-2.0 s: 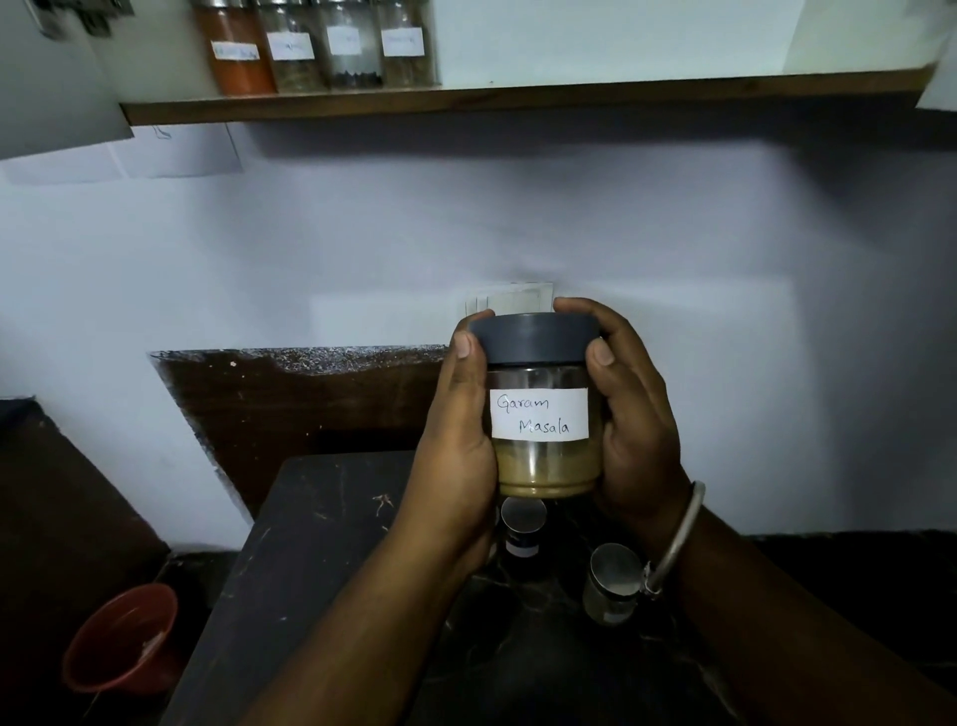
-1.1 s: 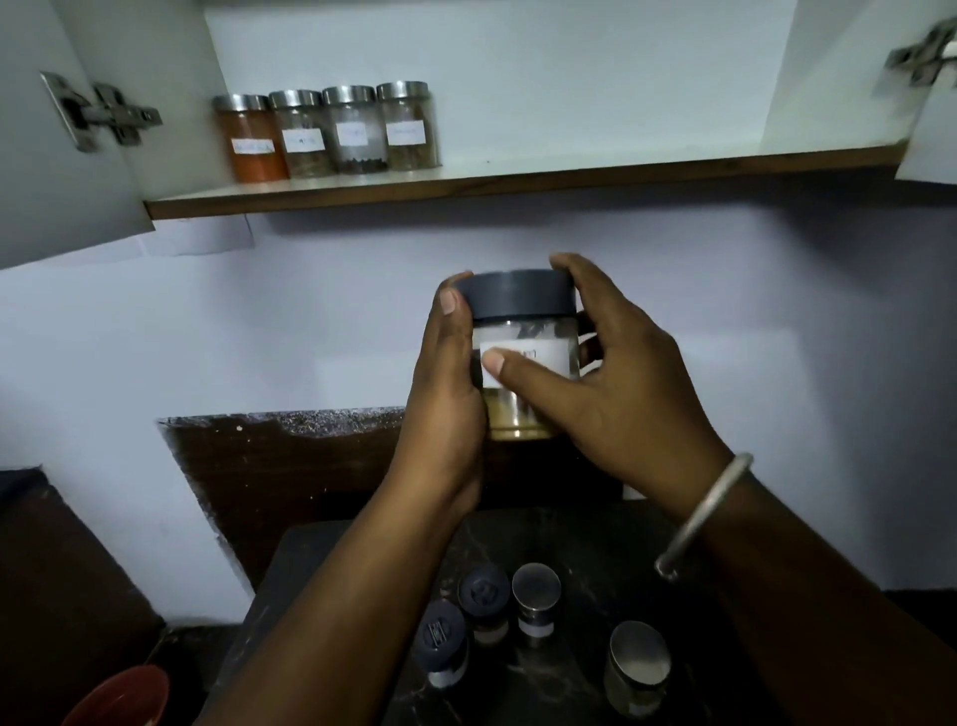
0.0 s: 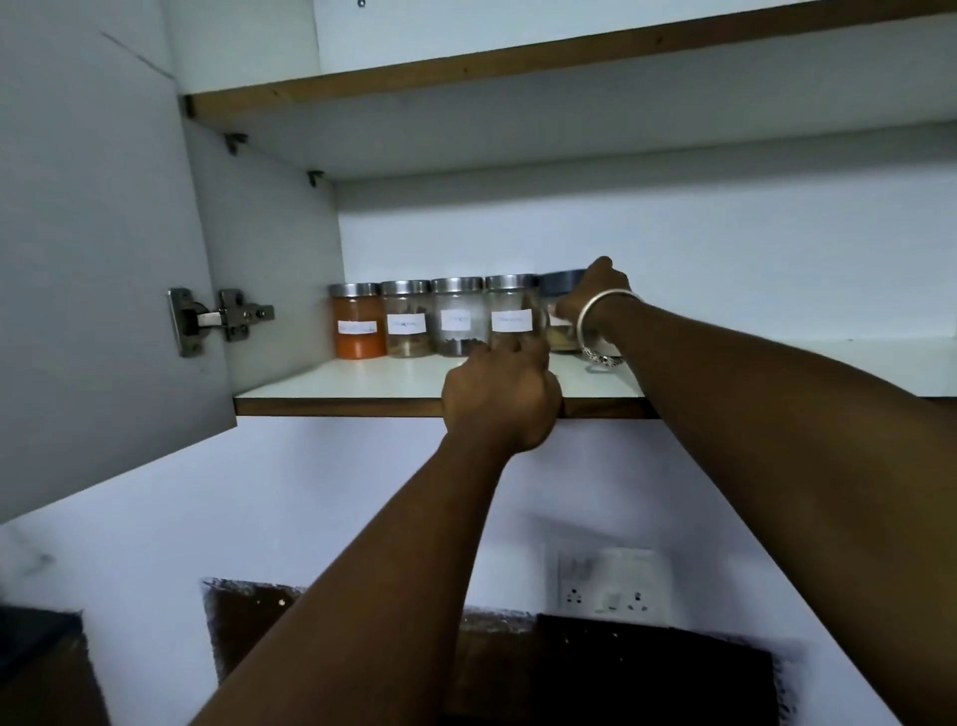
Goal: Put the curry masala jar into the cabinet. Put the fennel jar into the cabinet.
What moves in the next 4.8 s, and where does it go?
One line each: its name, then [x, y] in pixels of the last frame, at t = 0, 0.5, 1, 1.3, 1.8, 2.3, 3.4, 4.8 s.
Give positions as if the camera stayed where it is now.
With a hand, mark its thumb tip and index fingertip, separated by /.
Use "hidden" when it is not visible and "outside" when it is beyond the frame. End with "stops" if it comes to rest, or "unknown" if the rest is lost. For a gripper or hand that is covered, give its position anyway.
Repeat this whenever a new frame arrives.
fennel jar with steel lid: hidden hidden hidden hidden outside outside hidden [669, 273]
left hand: [540, 365]/[534, 361] [540, 364]/[538, 362] [549, 366]/[549, 371] [655, 664]/[668, 647] outside outside outside [573, 374]/[564, 377]
right hand: [557, 312]/[596, 275] [561, 346]/[585, 337] [604, 427]/[615, 416] outside/[702, 716] outside outside outside [638, 288]/[703, 223]

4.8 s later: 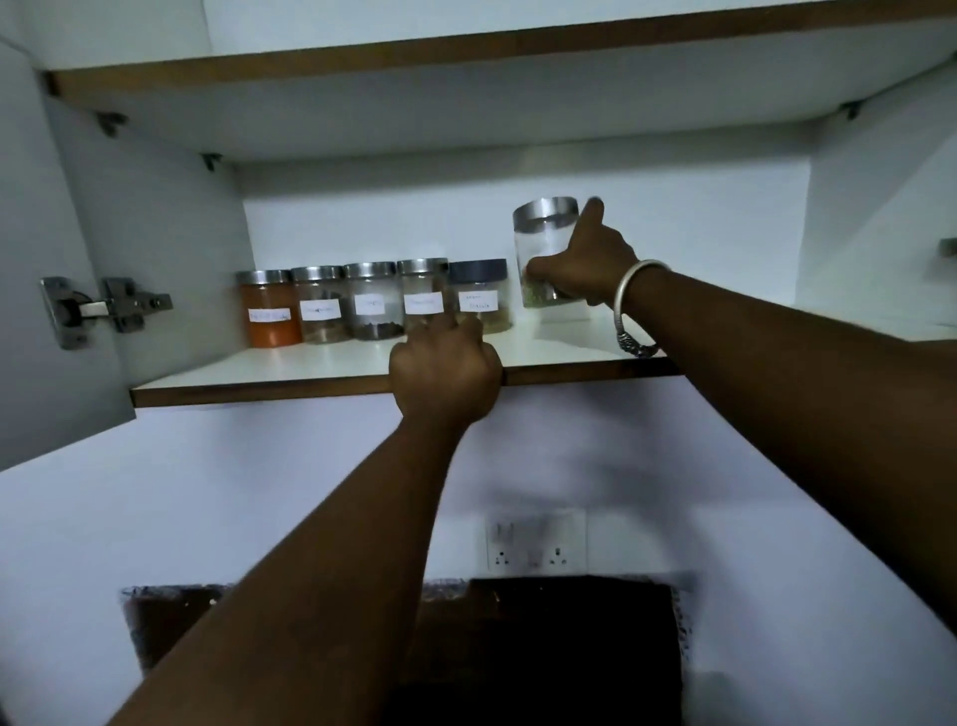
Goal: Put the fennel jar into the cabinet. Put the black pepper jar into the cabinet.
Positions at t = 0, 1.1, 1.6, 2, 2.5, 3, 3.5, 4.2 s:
fennel jar with steel lid: [549, 254] [536, 291] stops
left hand: [471, 349]/[466, 352] [476, 350]/[469, 357] [477, 364]/[478, 342] outside outside outside outside outside
right hand: [527, 269]/[583, 209] [521, 327]/[540, 323] [538, 366]/[549, 365] outside outside outside outside outside

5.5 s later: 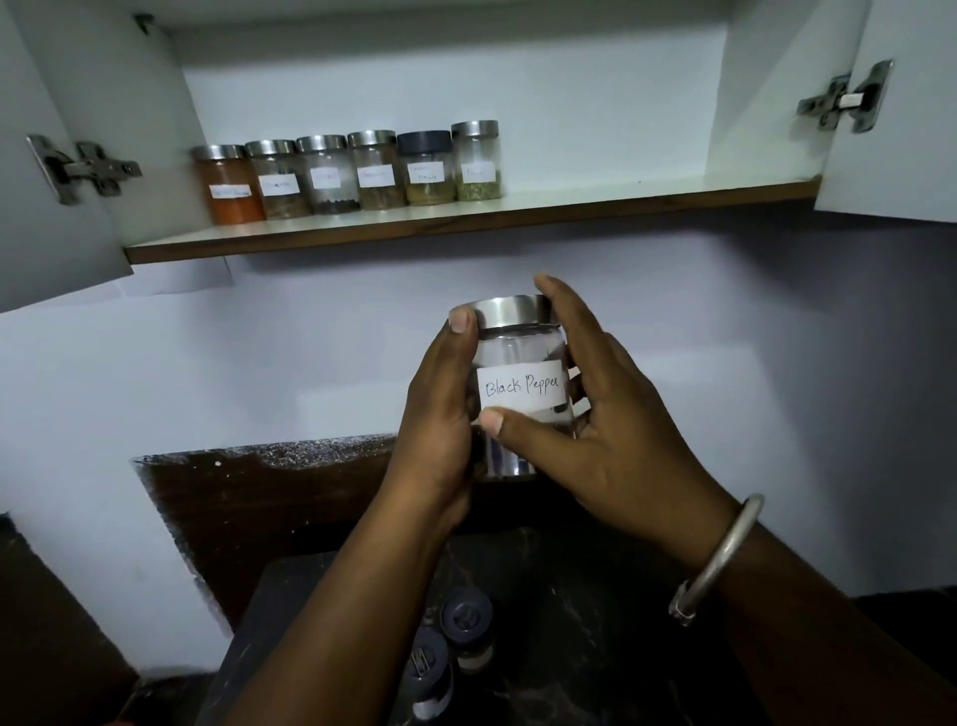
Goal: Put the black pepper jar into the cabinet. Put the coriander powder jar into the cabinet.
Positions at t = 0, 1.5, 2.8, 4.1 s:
black pepper jar with steel lid: [520, 386] [521, 158] [518, 182] [518, 182]
coriander powder jar with grey lid: [468, 629] hidden [446, 634] [456, 582]
left hand: [480, 312]/[513, 324] [454, 166]/[455, 166] [413, 571]/[431, 575] [448, 541]/[447, 506]
right hand: [496, 417]/[544, 272] [515, 172]/[547, 138] [447, 642]/[438, 606] [459, 559]/[461, 506]

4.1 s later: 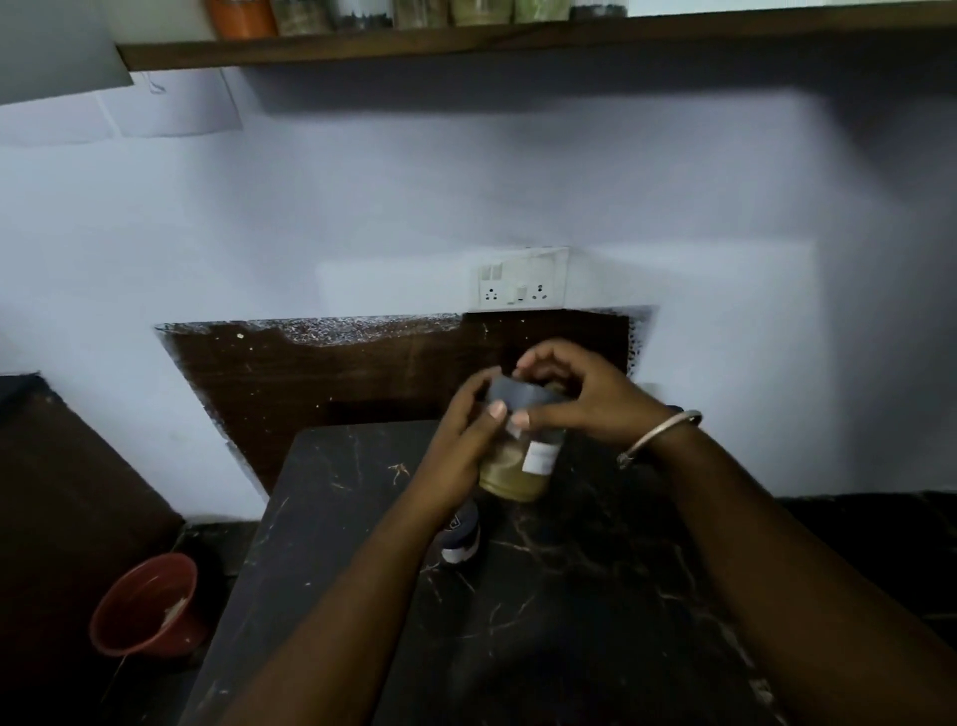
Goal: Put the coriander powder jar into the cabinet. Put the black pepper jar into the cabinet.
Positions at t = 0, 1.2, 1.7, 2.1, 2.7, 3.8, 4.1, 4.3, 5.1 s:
coriander powder jar with grey lid: [522, 439] [640, 338] [698, 233] outside outside outside stops
left hand: [503, 405]/[497, 375] [589, 258]/[592, 223] [652, 133]/[663, 90] outside outside outside [577, 51]/[575, 89] [481, 312]/[487, 327] [450, 543]/[446, 512]
right hand: [515, 423]/[517, 373] [723, 306]/[723, 195] [698, 260]/[825, 63] outside outside [595, 27]/[593, 42] [559, 167]/[552, 138] [472, 399]/[466, 377] [457, 548]/[453, 498]

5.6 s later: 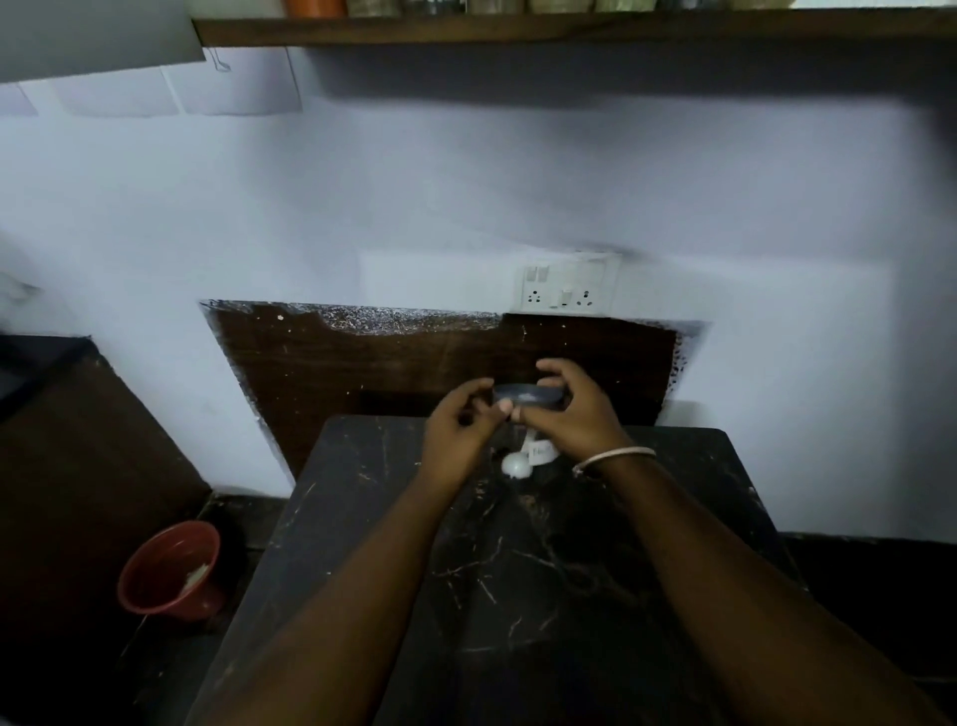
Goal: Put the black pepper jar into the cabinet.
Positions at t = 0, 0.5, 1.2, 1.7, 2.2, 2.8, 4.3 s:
black pepper jar with grey lid and spoon: [528, 431] [692, 303] [883, 272] outside outside outside outside
left hand: [500, 406]/[491, 385] [588, 216]/[596, 227] [652, 181]/[655, 215] outside outside outside outside
right hand: [512, 412]/[532, 367] [718, 231]/[692, 192] [852, 224]/[856, 134] outside outside outside outside

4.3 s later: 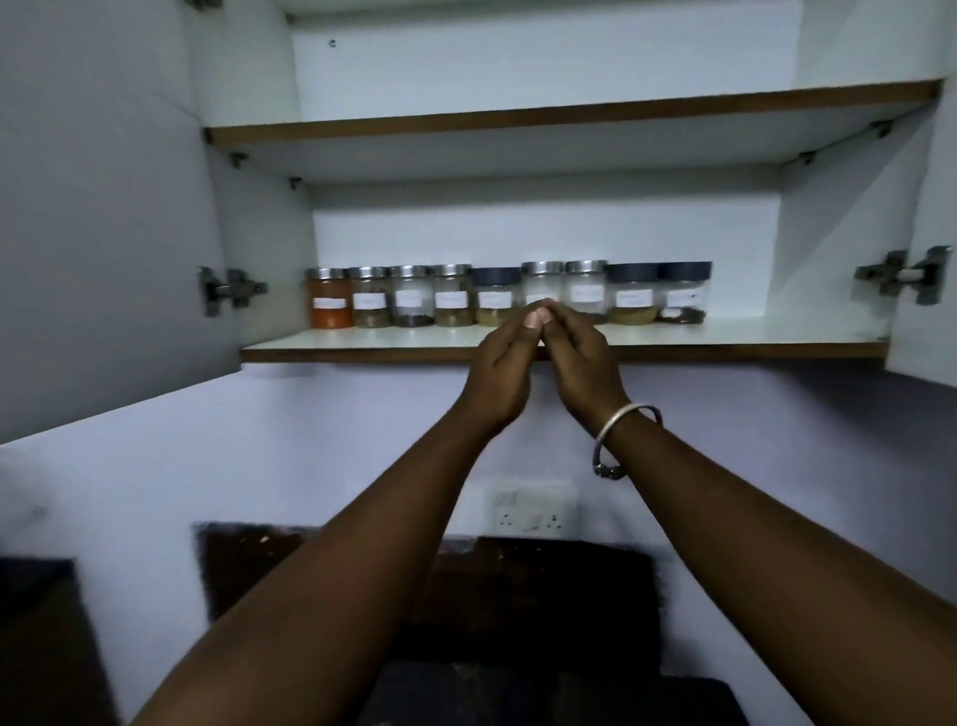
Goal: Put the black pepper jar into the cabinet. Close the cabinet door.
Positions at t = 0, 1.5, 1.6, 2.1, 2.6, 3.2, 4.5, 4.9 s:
left-hinged wooden cabinet door: [108, 217] outside outside [325, 168] [370, 134] [363, 145] hidden [338, 133]
right-hinged wooden cabinet door: [927, 247] hidden hidden hidden hidden hidden outside outside
left hand: [531, 324]/[552, 318] outside outside [449, 290]/[378, 175] [555, 288]/[512, 220] [552, 287]/[513, 222] outside outside
right hand: [539, 316]/[524, 313] outside outside [406, 205]/[377, 166] [537, 229]/[518, 230] [536, 234]/[517, 241] unknown

